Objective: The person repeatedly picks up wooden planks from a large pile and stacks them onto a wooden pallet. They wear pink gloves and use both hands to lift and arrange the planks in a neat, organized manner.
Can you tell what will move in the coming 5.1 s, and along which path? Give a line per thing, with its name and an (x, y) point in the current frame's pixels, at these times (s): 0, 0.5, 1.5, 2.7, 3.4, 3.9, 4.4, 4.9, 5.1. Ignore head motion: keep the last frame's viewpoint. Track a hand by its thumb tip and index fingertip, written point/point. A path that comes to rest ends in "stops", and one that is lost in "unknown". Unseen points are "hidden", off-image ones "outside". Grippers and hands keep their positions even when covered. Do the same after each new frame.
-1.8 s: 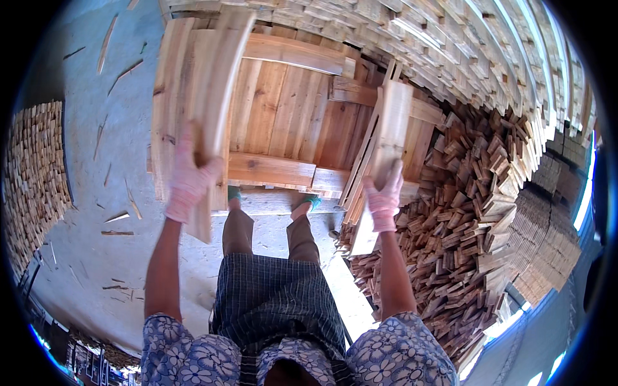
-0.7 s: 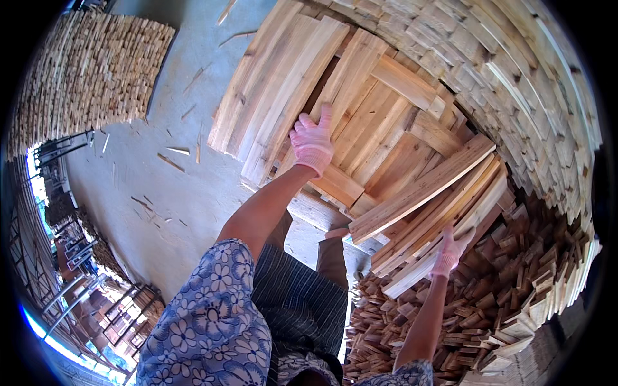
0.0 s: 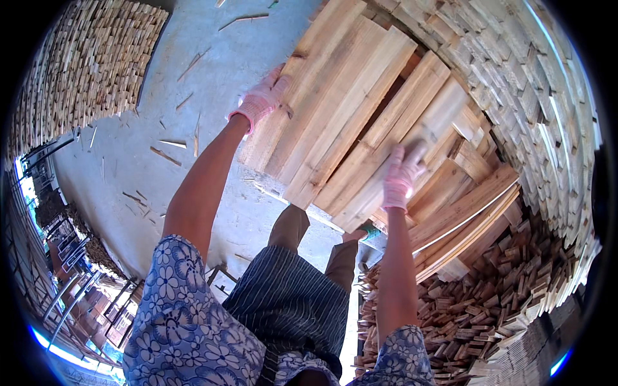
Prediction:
pale wooden plank: (408, 154) (400, 146) stops
tan wooden plank: (464, 207) (464, 207) (485, 236) (416, 163) stops
yellowish knotted plank: (468, 234) (468, 234) (484, 239) (438, 175) (425, 165) (431, 177) stops
left hand: (288, 77)/(278, 66) (268, 84)/(271, 62) (454, 255)/(469, 226) (314, 105)/(296, 79) (256, 73)/(249, 66) (430, 299)/(443, 283) outside outside/(456, 385) outside
right hand: (397, 143)/(426, 142) (383, 142)/(411, 132) (475, 242)/(469, 232) (425, 168)/(453, 170) (415, 158)/(436, 160) (417, 381)/(429, 385) outside outside outside

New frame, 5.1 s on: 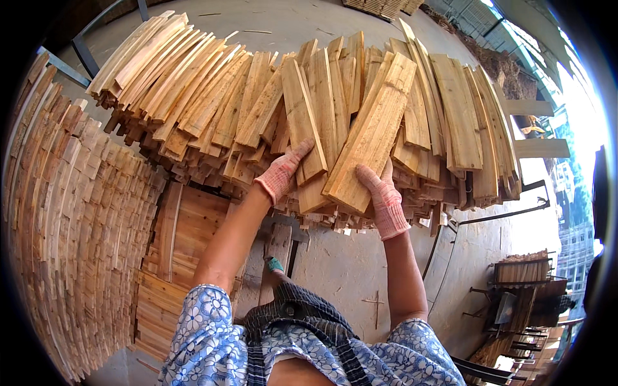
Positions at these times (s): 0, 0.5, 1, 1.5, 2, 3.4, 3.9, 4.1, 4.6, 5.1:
small bunch of tan planks: (309, 121) (296, 174) (203, 244) (188, 263) (177, 255) (185, 322) (181, 325) (185, 327) (186, 330) (238, 367)
bunch of golden planks: (374, 130) (345, 190) (224, 234) (199, 238) (200, 223) (191, 264) (179, 283) (185, 274) (206, 213) (202, 248)
left hand: (311, 142)/(315, 147) (290, 220)/(286, 194) (223, 273)/(212, 253) (215, 271)/(202, 280) (208, 261)/(185, 263) (216, 325)/(197, 333) (207, 325)/(190, 333) (204, 326)/(188, 337) (195, 326)/(181, 341) (242, 355)/(242, 356)
right hand: (360, 167)/(380, 152) (356, 220)/(360, 200) (244, 252)/(248, 218) (214, 244)/(209, 218) (219, 241)/(202, 223) (195, 259)/(191, 239) (187, 297)/(176, 275) (198, 286)/(184, 268) (221, 230)/(209, 209) (209, 259)/(199, 236)

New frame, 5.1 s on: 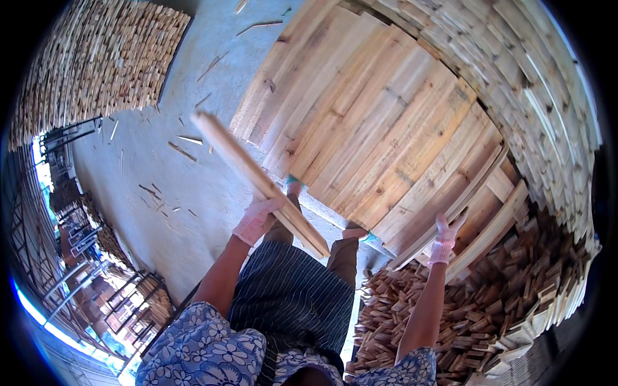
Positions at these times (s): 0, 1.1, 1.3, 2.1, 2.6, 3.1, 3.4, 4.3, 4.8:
small bunch of tan planks: (259, 183) (201, 109) (221, 84) (195, 127) (234, 142) (289, 131) (290, 129) (331, 162) (405, 262)
bunch of golden planks: (454, 210) (460, 211) (458, 209) (383, 23) (369, 23) (399, 42) stops
narrow wooden plank: (492, 232) (492, 232) (492, 232) (492, 232) (492, 232) (492, 232) (492, 232) (469, 195) (466, 209)
left hand: (281, 202)/(276, 188) (211, 116)/(214, 107) (237, 72)/(238, 57) (218, 132)/(221, 112) (275, 184)/(243, 153) (320, 190)/(314, 150) (292, 131)/(314, 120) (261, 133)/(281, 105) (364, 168)/(382, 145)
right hand: (439, 214)/(466, 209) (439, 211)/(470, 209) (438, 208)/(471, 205) (423, 75)/(410, 37) (410, 63)/(395, 32) (340, 201)/(352, 164) (345, 199)/(346, 175) (451, 214)/(465, 211) (434, 296)/(454, 288)

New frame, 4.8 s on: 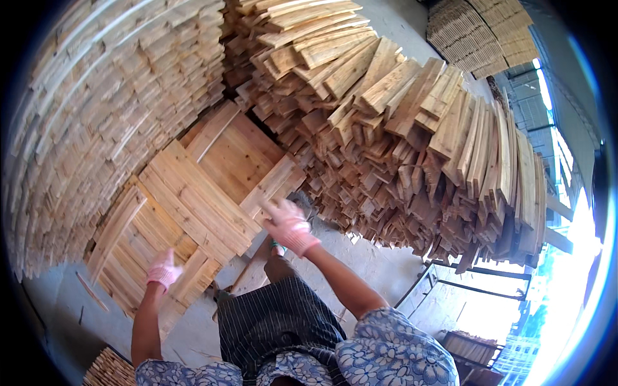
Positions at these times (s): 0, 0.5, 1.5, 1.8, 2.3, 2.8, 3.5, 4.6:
bundle of rough planks: (386, 85) (392, 80) (377, 100) (363, 117) (347, 148) (313, 183) (135, 286) (141, 273)
left hand: (182, 270)/(171, 254) (362, 132)/(345, 92) (308, 182)/(305, 140) (309, 130)/(298, 127) (306, 171)/(305, 161) (285, 219)/(277, 195) (158, 310)/(147, 303) (166, 301)/(146, 314)
right hand: (266, 219)/(260, 198) (383, 148)/(397, 128) (347, 172)/(360, 149) (373, 150)/(355, 149) (353, 189)/(332, 187) (355, 200)/(328, 196) (145, 281)/(154, 275) (214, 209)/(213, 177)

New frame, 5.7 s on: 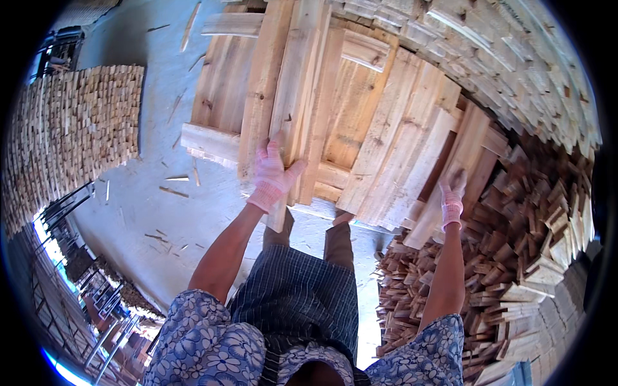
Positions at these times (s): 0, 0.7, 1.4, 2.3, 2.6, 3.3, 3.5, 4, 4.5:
bundle of rough planks: (288, 101) (263, 106) (237, 98) (321, 101) stops
reddish wooden plank: (452, 176) (433, 160) stops
speckled wooden planks: hidden hidden (407, 165) (478, 186) (467, 174) (478, 190) (478, 190) stops
orange-toned planks: hidden hidden hidden hidden hidden (548, 200) (562, 244) (547, 229) (490, 234)
left hand: (291, 167)/(263, 138) (251, 119)/(231, 100) (234, 124)/(213, 112) (416, 188)/(406, 159) (413, 179)/(410, 150) (550, 203)/(552, 169) (558, 248)/(565, 212) (538, 241)/(542, 203) (440, 283)/(433, 230)
right hand: (428, 171)/(452, 162) (294, 116)/(310, 111) (377, 179)/(414, 160) (469, 166)/(478, 164) (453, 154)/(460, 154) (446, 179)/(454, 173) (463, 222)/(461, 207) (485, 252)/(478, 233) (495, 258)/(487, 224)

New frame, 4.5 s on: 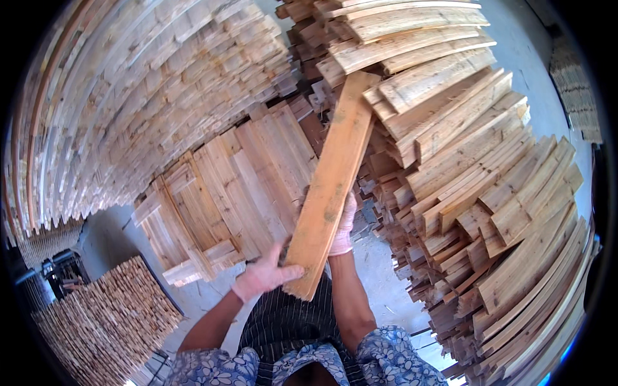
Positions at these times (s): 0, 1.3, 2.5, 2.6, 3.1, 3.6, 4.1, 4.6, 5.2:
orange-toned planks: (333, 183) (226, 190) (300, 252) (299, 246) (270, 265) (280, 226) (279, 225) (300, 216) (300, 216)
thin pale planks: hidden hidden hidden hidden hidden hidden hidden (401, 40) (412, 30)
left hand: (300, 264)/(280, 230) (246, 193)/(222, 181) (300, 258)/(306, 251) (297, 251)/(302, 242) (295, 271)/(303, 261) (246, 265)/(229, 246) (227, 257)/(222, 246) (351, 90)/(360, 53) (360, 56)/(366, 16)
right hand: (358, 194)/(318, 181) (335, 165)/(345, 150) (331, 153)/(347, 131) (323, 147)/(338, 124) (305, 262)/(294, 236) (312, 224)/(287, 219) (302, 229)/(282, 224) (284, 239)/(273, 226) (310, 231)/(315, 206)

